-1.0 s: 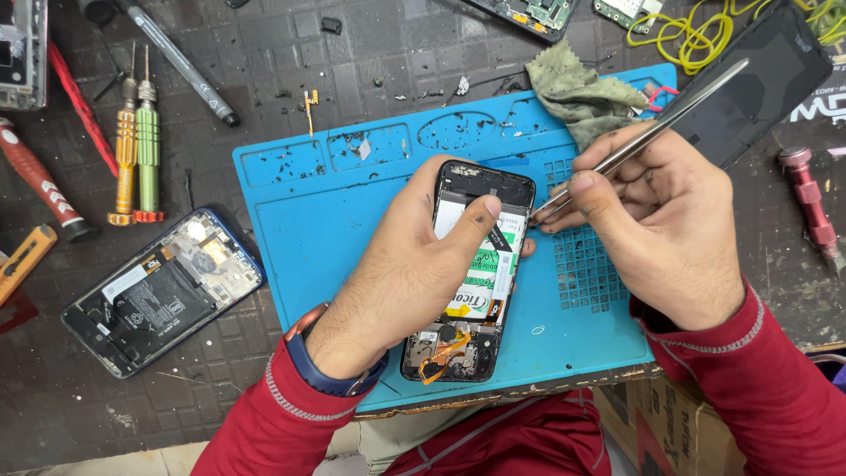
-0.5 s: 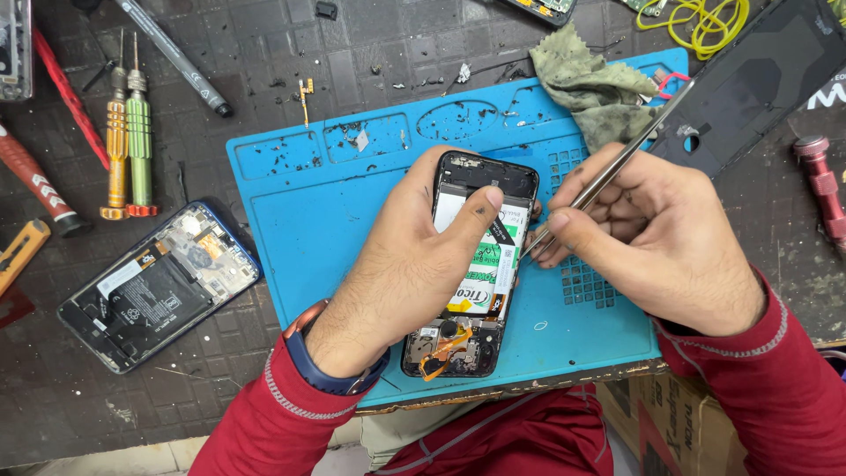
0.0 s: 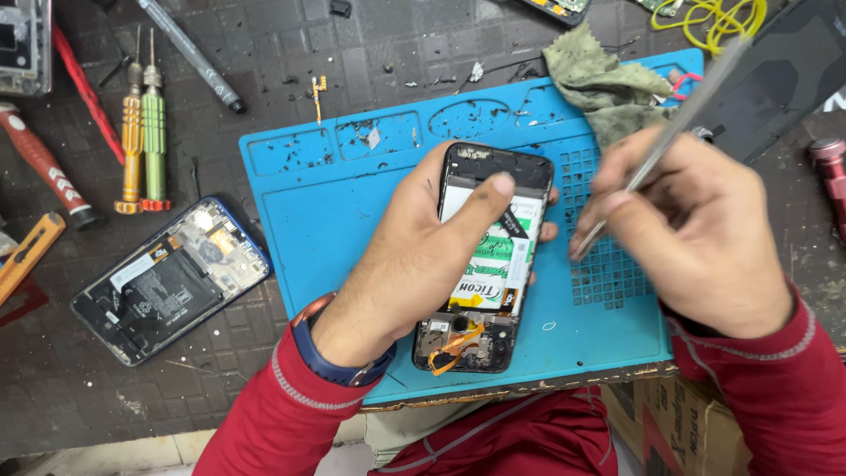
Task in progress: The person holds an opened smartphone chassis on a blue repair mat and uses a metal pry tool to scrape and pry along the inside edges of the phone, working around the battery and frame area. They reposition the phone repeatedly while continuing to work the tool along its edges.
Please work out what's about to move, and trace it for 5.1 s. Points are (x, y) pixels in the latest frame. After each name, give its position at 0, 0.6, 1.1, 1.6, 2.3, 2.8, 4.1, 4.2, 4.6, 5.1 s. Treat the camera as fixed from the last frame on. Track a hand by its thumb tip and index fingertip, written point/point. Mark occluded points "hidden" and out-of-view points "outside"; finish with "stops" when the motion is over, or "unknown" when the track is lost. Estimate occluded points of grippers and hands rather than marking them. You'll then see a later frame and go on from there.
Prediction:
opened smartphone with white and green battery: (484, 258) (484, 223) (478, 208) (473, 202) (466, 205) (467, 207) (483, 226) (482, 228) (483, 229) (515, 273)
metal tweezers (pry tool): (660, 149) (734, 137) (746, 142) (743, 148) (735, 133) (694, 150) (714, 150) (713, 151) (712, 151) (706, 153)
left hand: (507, 175)/(517, 171) (387, 106)/(522, 105) (382, 108)/(501, 86) (374, 110)/(489, 81) (371, 114)/(486, 95) (372, 120)/(488, 92) (346, 112)/(522, 118) (349, 113)/(523, 120) (362, 117)/(523, 123) (480, 162)/(560, 180)
right hand: (608, 198)/(606, 179) (701, 164)/(699, 174) (711, 155)/(700, 172) (694, 152)/(703, 196) (661, 162)/(684, 172) (627, 174)/(639, 178) (644, 169)/(640, 172) (642, 170)/(638, 174) (638, 169)/(638, 169) (642, 178)/(641, 156)

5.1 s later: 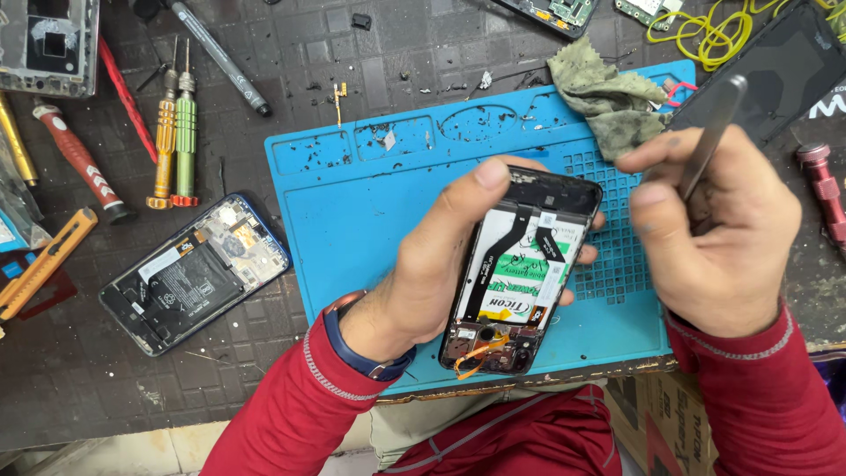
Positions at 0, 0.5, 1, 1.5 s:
opened smartphone with white and green battery: (521, 268) (507, 299) (504, 303) (520, 266)
metal tweezers (pry tool): (701, 156) (606, 212) (568, 224) (745, 163)
left hand: (488, 163)/(563, 182) (559, 224)/(563, 215) (546, 233)/(552, 222) (443, 123)/(576, 177)
right hand: (640, 179)/(639, 159) (576, 217)/(591, 198) (560, 233)/(578, 200) (724, 180)/(703, 196)

